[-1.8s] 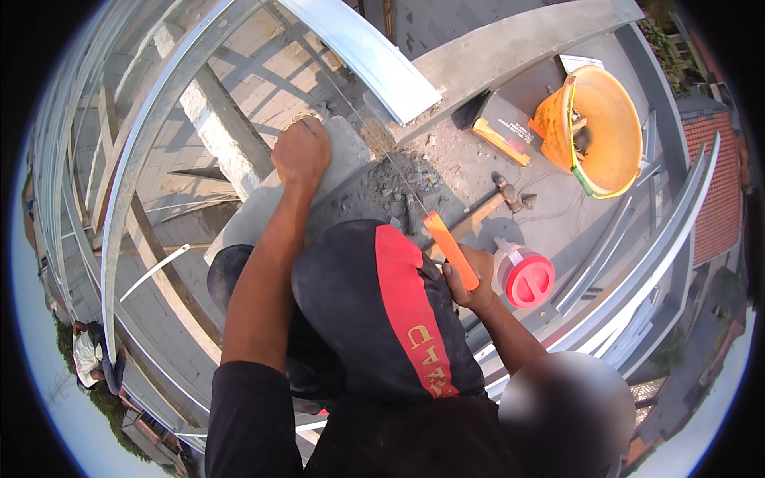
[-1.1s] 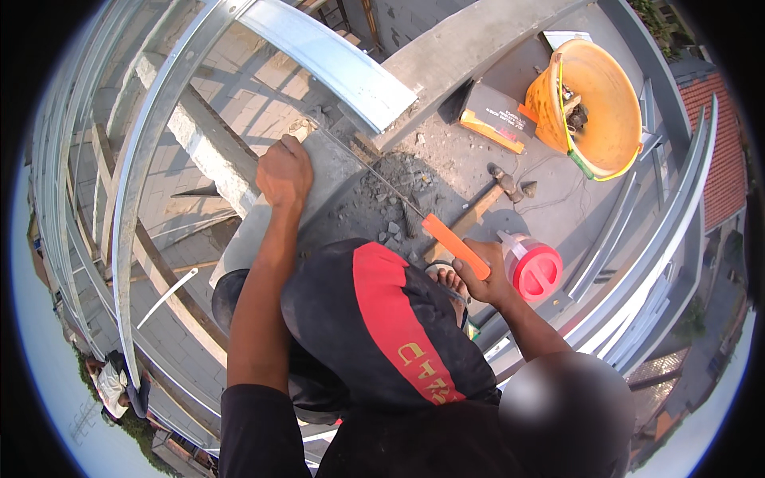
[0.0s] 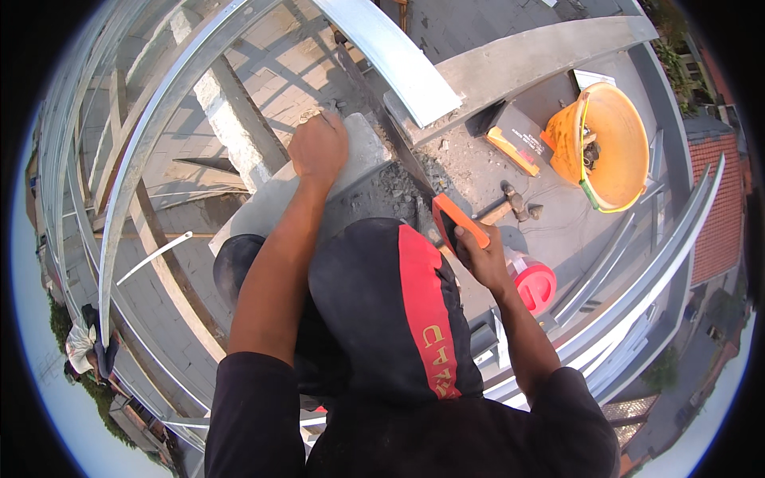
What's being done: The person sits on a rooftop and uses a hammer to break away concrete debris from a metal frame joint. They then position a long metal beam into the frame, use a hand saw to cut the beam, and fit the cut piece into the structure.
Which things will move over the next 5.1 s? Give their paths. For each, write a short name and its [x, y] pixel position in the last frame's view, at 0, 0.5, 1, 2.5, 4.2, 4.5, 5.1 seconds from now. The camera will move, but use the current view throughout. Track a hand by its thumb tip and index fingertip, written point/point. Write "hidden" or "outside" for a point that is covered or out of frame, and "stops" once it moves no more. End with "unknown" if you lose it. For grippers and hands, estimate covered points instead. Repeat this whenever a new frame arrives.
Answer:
hand saw with orange handle: [418, 177] [426, 179] [418, 172] [414, 163] [416, 177] [421, 188] [434, 166]
left hand: [330, 113]/[324, 131] [332, 112]/[327, 133] [331, 113]/[327, 134] [334, 112]/[328, 130] [328, 114]/[325, 133] [332, 112]/[326, 132] [337, 109]/[343, 131]
right hand: [459, 230]/[458, 242] [445, 246]/[449, 243] [437, 243]/[442, 241] [436, 216]/[441, 224] [443, 233]/[447, 236] [445, 238]/[448, 243] [475, 230]/[474, 232]

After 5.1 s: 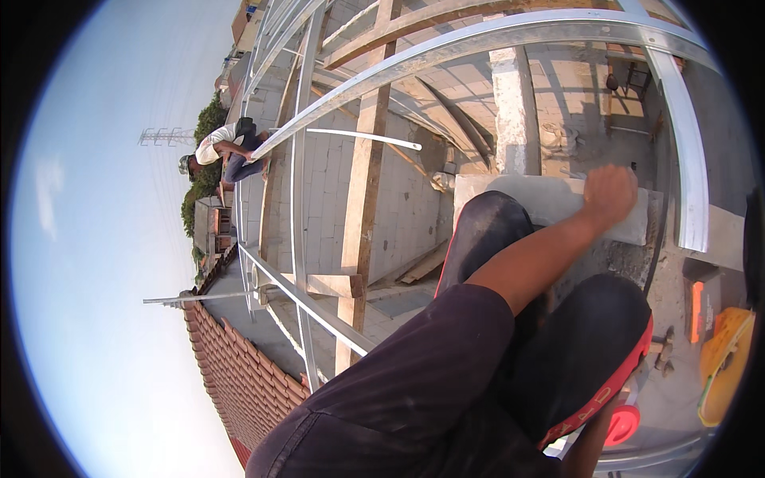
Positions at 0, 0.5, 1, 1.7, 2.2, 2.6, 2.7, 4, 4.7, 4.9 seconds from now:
hand saw with orange handle: [653, 272] [645, 279] [649, 274] [644, 269] [647, 248] [639, 269] [640, 271] [638, 282] [644, 289] [652, 278]
left hand: [632, 172]/[622, 190] [626, 170]/[610, 178] [623, 169]/[605, 179] [628, 169]/[610, 177] [624, 168]/[607, 176] [627, 171]/[611, 182] [624, 172]/[609, 183] [625, 162]/[613, 161] stops
right hand: [639, 345]/[636, 346] [632, 330]/[623, 341] [634, 336]/[627, 338] [617, 327]/[621, 327] [622, 296]/[623, 299] [611, 325]/[612, 330] [605, 337]/[610, 338] [627, 338]/[615, 349] [622, 340]/[618, 343] [620, 337]/[622, 338]

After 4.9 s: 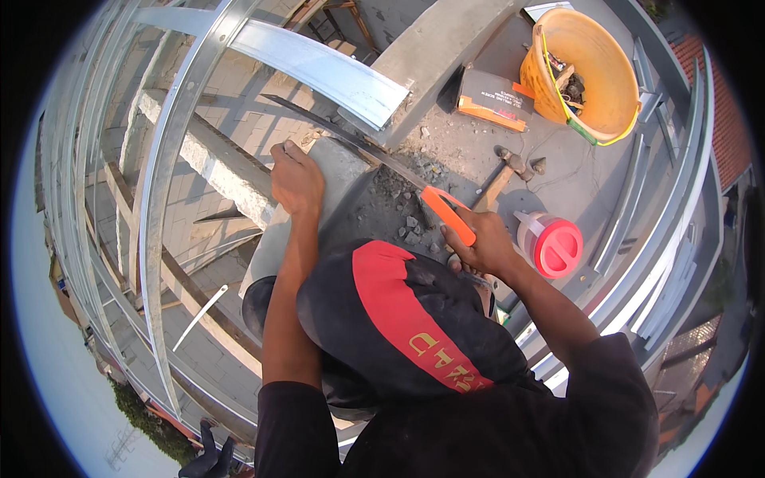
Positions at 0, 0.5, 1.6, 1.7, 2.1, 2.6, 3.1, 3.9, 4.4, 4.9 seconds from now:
hand saw with orange handle: [406, 174] [415, 188] [514, 107] [508, 87] [506, 91] [515, 118] stops
right hand: [445, 237]/[453, 231] [454, 244]/[457, 245] [500, 210]/[516, 209] [496, 178]/[512, 177] [487, 186]/[500, 155] [379, 178]/[373, 163] [351, 139]/[343, 138] [432, 221]/[437, 202] [312, 128]/[313, 125] [352, 133]/[341, 129]

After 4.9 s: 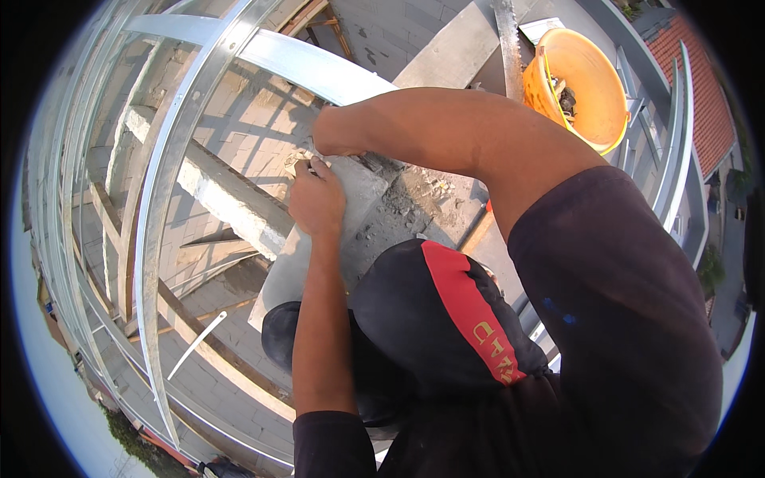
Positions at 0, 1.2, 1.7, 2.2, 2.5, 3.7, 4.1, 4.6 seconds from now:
hand saw with orange handle: [513, 79] [513, 79] [511, 119] [532, 140] [498, 158] [433, 211] [427, 198] [437, 201]
dark metal chisel: hidden [287, 173] [454, 234] [454, 234] [454, 234] hidden hidden hidden
right hand: [360, 149]/[348, 145] [335, 165]/[337, 154] [487, 214]/[502, 195] [517, 218]/[523, 219] [543, 265]/[539, 231] [475, 255]/[469, 228] [481, 247]/[475, 225] [482, 243]/[476, 224]

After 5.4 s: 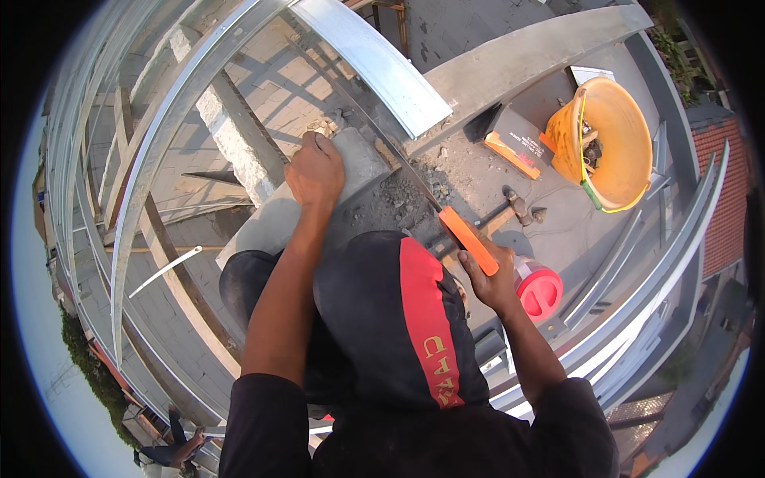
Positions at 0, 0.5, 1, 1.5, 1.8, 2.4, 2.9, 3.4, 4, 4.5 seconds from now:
hand saw with orange handle: [427, 194] [416, 180] [415, 189] [414, 190] [416, 192] [412, 197] [407, 194] [394, 179] [397, 165] [398, 168]
right hand: [458, 250]/[461, 224] [451, 241]/[452, 219] [441, 239]/[445, 212] [442, 245]/[444, 214] [444, 243]/[448, 215] [437, 271]/[444, 234] [432, 270]/[441, 231] [425, 257]/[433, 213] [423, 231]/[428, 192] [419, 232]/[423, 190]

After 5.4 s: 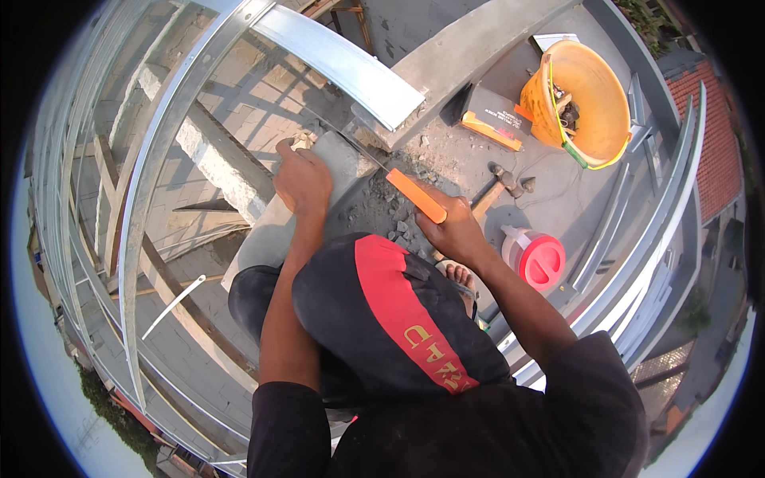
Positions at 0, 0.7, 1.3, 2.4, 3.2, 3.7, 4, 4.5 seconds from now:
hand saw with orange handle: [377, 164] [387, 163] [394, 171] [469, 156] [593, 125] stops
right hand: [416, 213]/[410, 181] [428, 217]/[418, 182] [429, 212]/[420, 182] [493, 249]/[507, 208] [520, 177]/[529, 155] [307, 106]/[315, 113] [324, 105]/[336, 121] [367, 163]/[369, 160]

